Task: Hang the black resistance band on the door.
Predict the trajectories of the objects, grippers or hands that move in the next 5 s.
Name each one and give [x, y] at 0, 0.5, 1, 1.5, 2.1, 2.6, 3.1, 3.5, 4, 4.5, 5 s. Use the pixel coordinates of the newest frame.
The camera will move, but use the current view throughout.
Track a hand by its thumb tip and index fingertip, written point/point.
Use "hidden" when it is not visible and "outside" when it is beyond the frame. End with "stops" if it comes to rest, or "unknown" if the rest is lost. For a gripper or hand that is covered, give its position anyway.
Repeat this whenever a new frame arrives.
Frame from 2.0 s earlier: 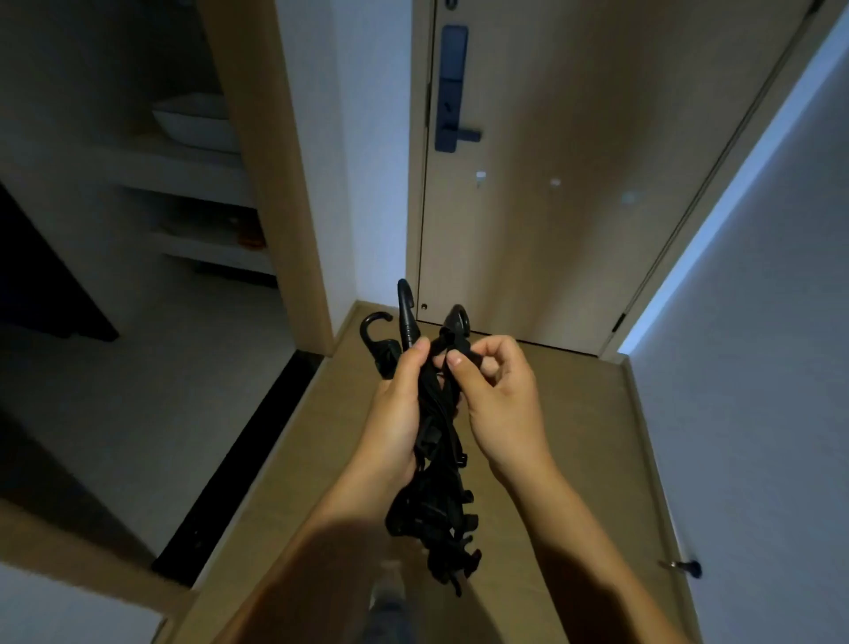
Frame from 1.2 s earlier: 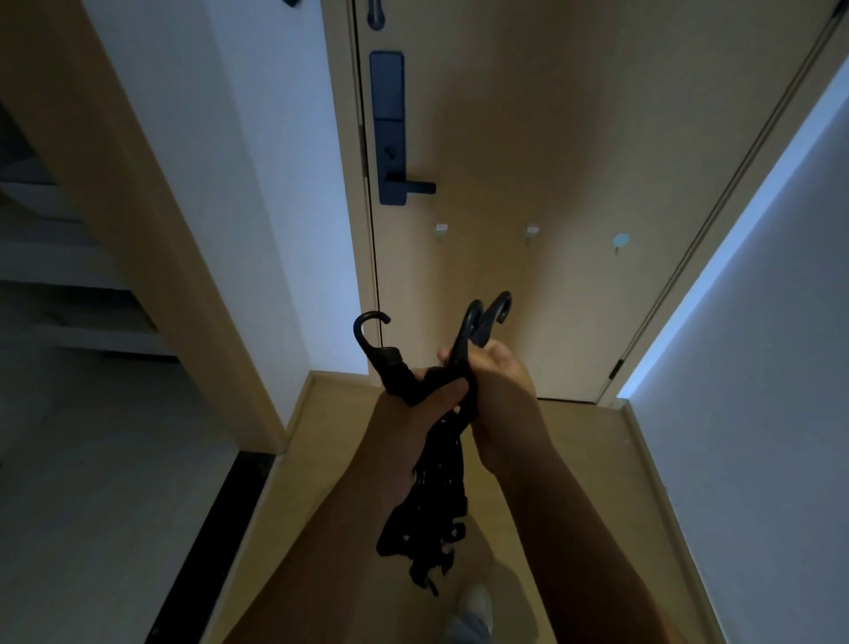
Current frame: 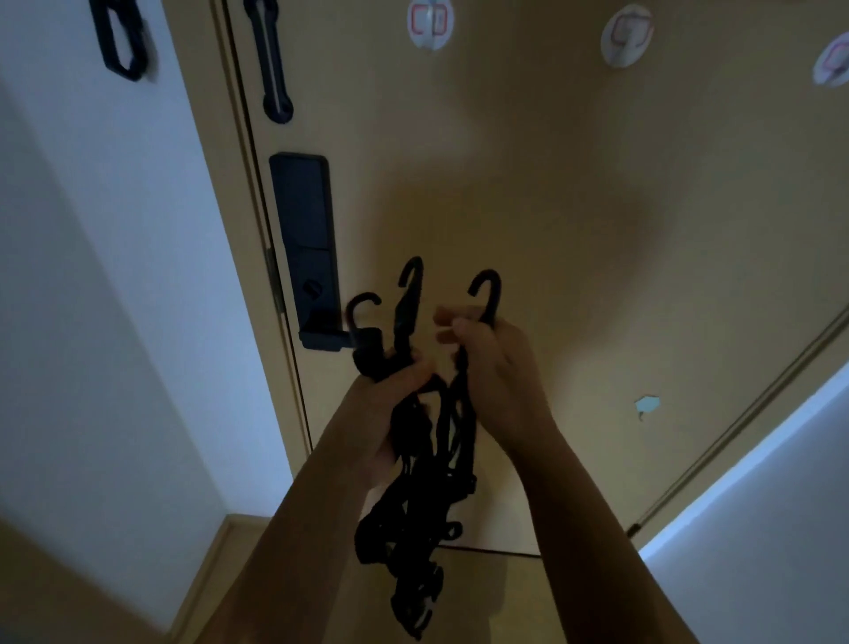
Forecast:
black resistance band with hooks: [463, 432] [440, 301] [423, 258] [417, 235] [391, 147] [405, 24] outside outside outside outside outside
black resistance band with hooks: [419, 458] [374, 351] [421, 357] [373, 305] [370, 267] [354, 190] outside outside outside outside outside
black resistance band with hooks: [405, 471] [365, 356] [407, 361] [356, 314] [347, 272] [337, 195] outside outside outside outside outside
left hand: [431, 364]/[440, 358] [399, 303]/[373, 302] [425, 306]/[420, 297] [414, 243]/[413, 233] [392, 181]/[393, 153] [338, 45]/[340, 39] outside outside unknown
right hand: [456, 312]/[430, 334] [455, 193]/[435, 205] [475, 158]/[467, 163] [427, 228]/[438, 208] [385, 156]/[365, 139] [441, 5]/outside outside outside unknown

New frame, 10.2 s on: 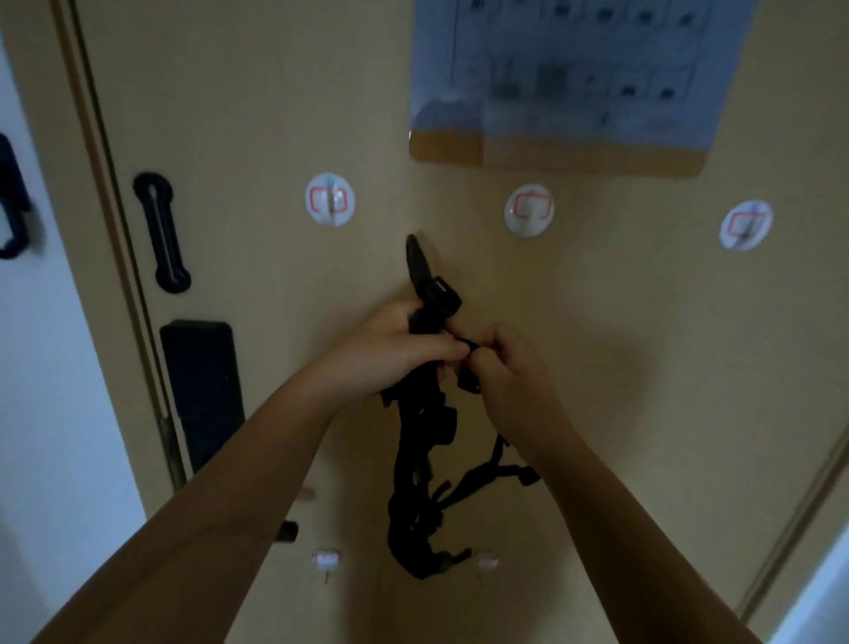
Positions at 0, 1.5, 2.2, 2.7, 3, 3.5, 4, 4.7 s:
black resistance band with hooks: [470, 369] outside outside outside outside stops
black resistance band with hooks: [417, 445] outside outside outside [617, 74] [623, 329] [571, 413] [574, 400]
left hand: [465, 344]/[470, 340] outside outside outside outside [579, 248]/[586, 257] [578, 428]/[577, 379] [572, 409]/[581, 405]
right hand: [466, 352]/[464, 363] outside outside outside outside/[663, 6] [593, 339]/[600, 329] [557, 423]/[561, 435] [579, 415]/[567, 370]

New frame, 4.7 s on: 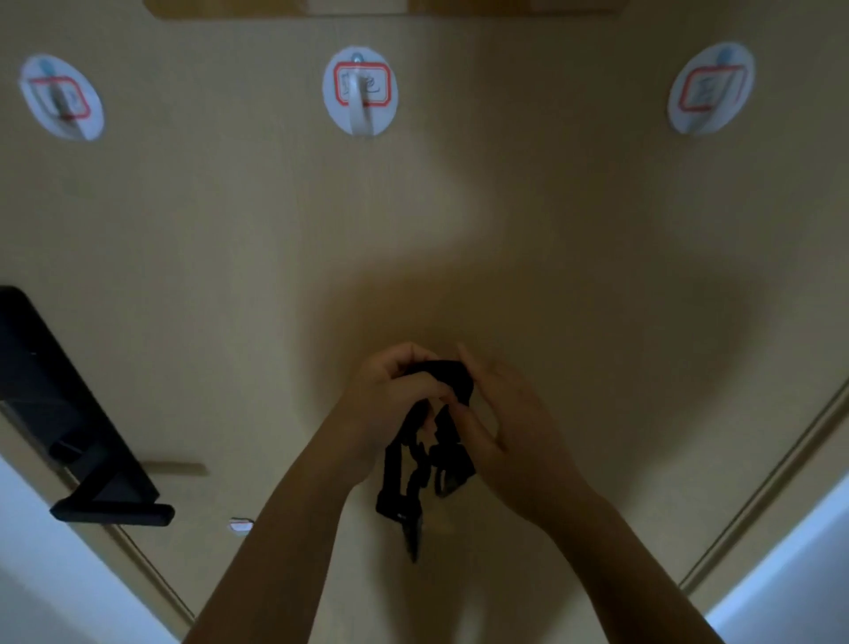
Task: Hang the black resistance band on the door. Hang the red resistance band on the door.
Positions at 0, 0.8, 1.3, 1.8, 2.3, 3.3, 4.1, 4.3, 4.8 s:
black resistance band with hooks: [444, 374] outside hidden hidden hidden hidden hidden hidden hidden
left hand: [445, 384]/[449, 381] outside unknown
right hand: [444, 395]/[444, 332] outside unknown

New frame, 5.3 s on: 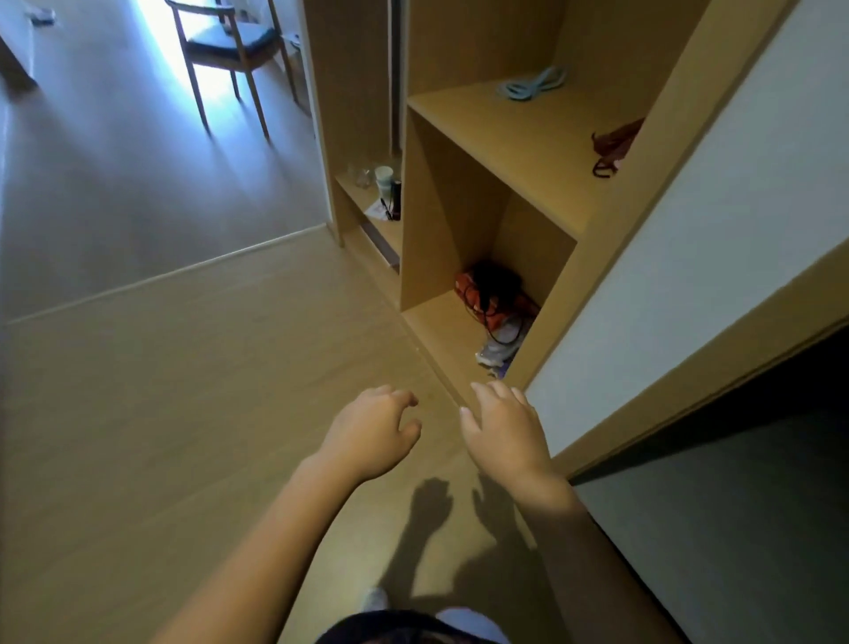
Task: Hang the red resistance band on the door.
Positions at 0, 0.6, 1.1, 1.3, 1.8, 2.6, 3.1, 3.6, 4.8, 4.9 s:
red striped resistance band with hooks: [616, 143] [616, 143] [616, 143] [616, 143] [634, 131] [605, 115] [553, 156] [432, 290] hidden hidden
left hand: [420, 415]/[415, 392] [448, 223]/[448, 214] [531, 140]/[535, 140] [566, 133]/[567, 140] [610, 151]/[629, 146] [618, 70]/[624, 57] [570, 122]/[570, 124] [470, 261]/[460, 262] unknown
right hand: [464, 398]/[470, 382] [462, 210]/[472, 198] [543, 129]/[559, 120] [571, 129]/[583, 127] [604, 136]/[611, 136] [584, 118]/[594, 107] [532, 144]/[537, 125] [399, 296]/[405, 263] unknown

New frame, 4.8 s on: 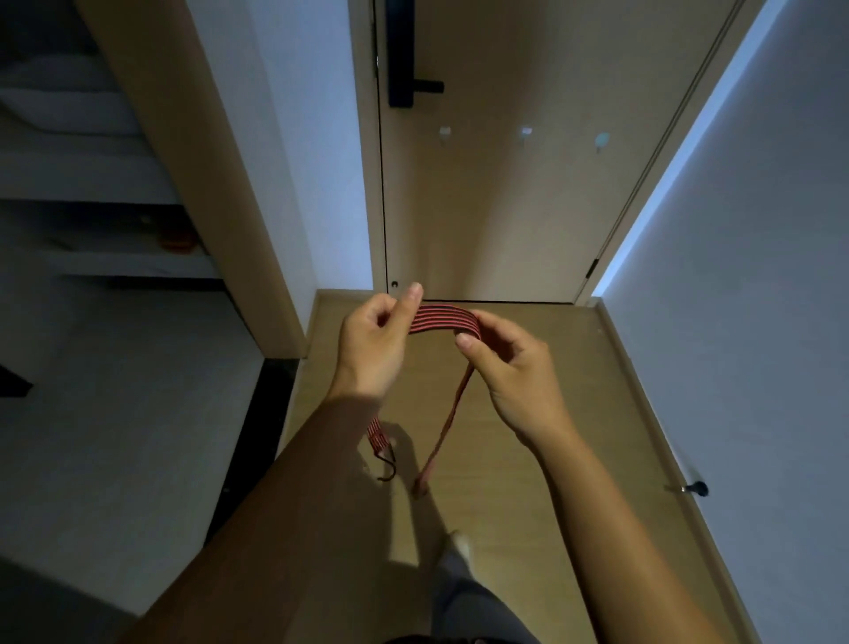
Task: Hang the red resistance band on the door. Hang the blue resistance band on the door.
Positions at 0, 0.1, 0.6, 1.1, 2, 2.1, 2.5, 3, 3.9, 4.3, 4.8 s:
red striped resistance band with hooks: [442, 317] [462, 273] [505, 162] [483, 72] outside outside outside outside outside outside hidden
left hand: [414, 280]/[414, 316] [440, 250]/[436, 291] [515, 166]/[507, 157] [480, 73]/[473, 77] outside outside outside outside outside [364, 60]/[350, 55] [357, 240]/[333, 242]
right hand: [457, 338]/[456, 304] [468, 285]/[464, 257] [514, 166]/[519, 152] [486, 66]/[479, 64] outside outside outside outside outside [374, 51]/[361, 50] [356, 213]/[329, 226]

